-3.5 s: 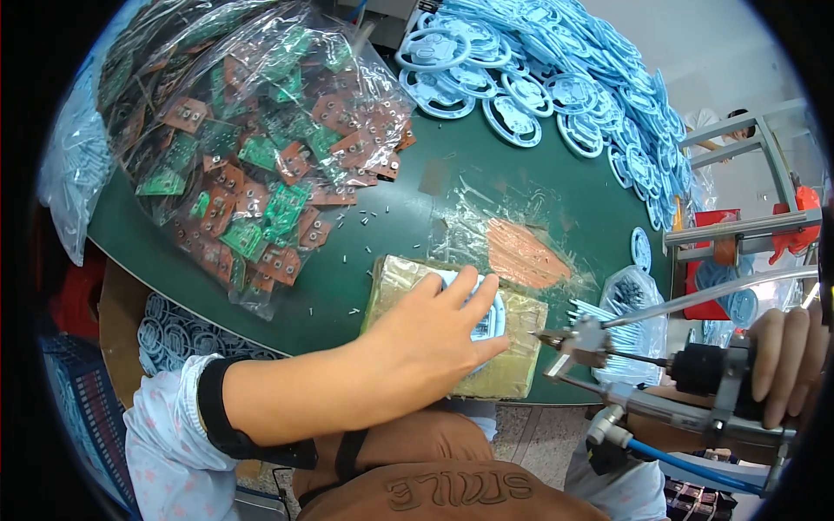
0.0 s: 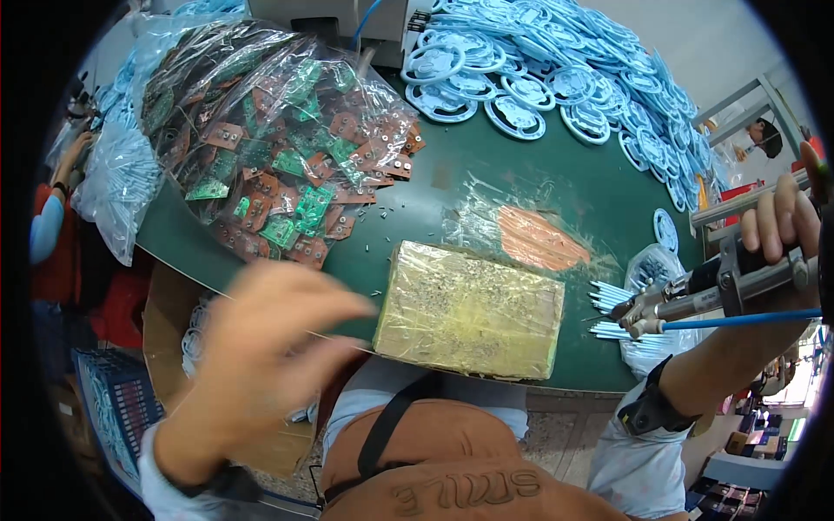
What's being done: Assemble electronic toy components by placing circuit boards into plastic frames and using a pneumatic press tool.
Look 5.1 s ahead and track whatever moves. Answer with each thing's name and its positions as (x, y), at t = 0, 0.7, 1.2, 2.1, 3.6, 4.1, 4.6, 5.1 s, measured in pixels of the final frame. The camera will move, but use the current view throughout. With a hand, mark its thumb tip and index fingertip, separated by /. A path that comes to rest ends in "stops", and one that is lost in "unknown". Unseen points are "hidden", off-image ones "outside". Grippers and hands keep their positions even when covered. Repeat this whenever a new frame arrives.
pneumatic screwdriver with blue hose: (714, 281) (698, 247) (736, 141) stops
small brown circuit board: hidden hidden hidden (422, 306) (468, 372) (471, 371) (472, 373) (504, 344)
light blue round plastic frame: hidden hidden hidden (659, 182) (498, 339) (505, 341) stops
thin light blue plastic rod: hidden hidden hidden hidden (570, 329) (547, 352) stops
left hand: (335, 358)/(348, 311) (363, 233)/(378, 223) (370, 168)/(388, 149) (395, 338)/(425, 325) (454, 376)/(471, 363) (463, 371)/(475, 361) (463, 376)/(479, 363) (487, 356)/(506, 339)
right hand: (804, 189)/(797, 150) (762, 146)/(760, 133) unknown

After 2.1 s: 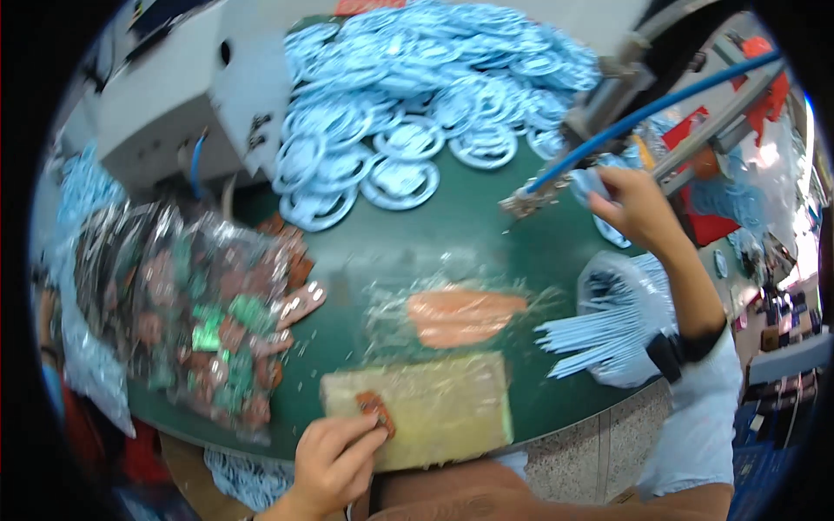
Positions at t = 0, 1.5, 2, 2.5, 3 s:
small brown circuit board: (375, 413) (433, 460) (435, 459) (437, 460) (459, 430)
light blue round plastic frame: (596, 186) (454, 424) (460, 425) stops
thin light blue plastic rod: hidden (531, 386) (512, 415) stops
left hand: (363, 444)/(381, 433) (423, 465)/(432, 454) (429, 460)/(436, 451) (430, 464)/(440, 452) (447, 443)/(458, 427)
right hand: (592, 200)/(598, 192) (552, 389)/(544, 383) (521, 421)/(518, 410) stops

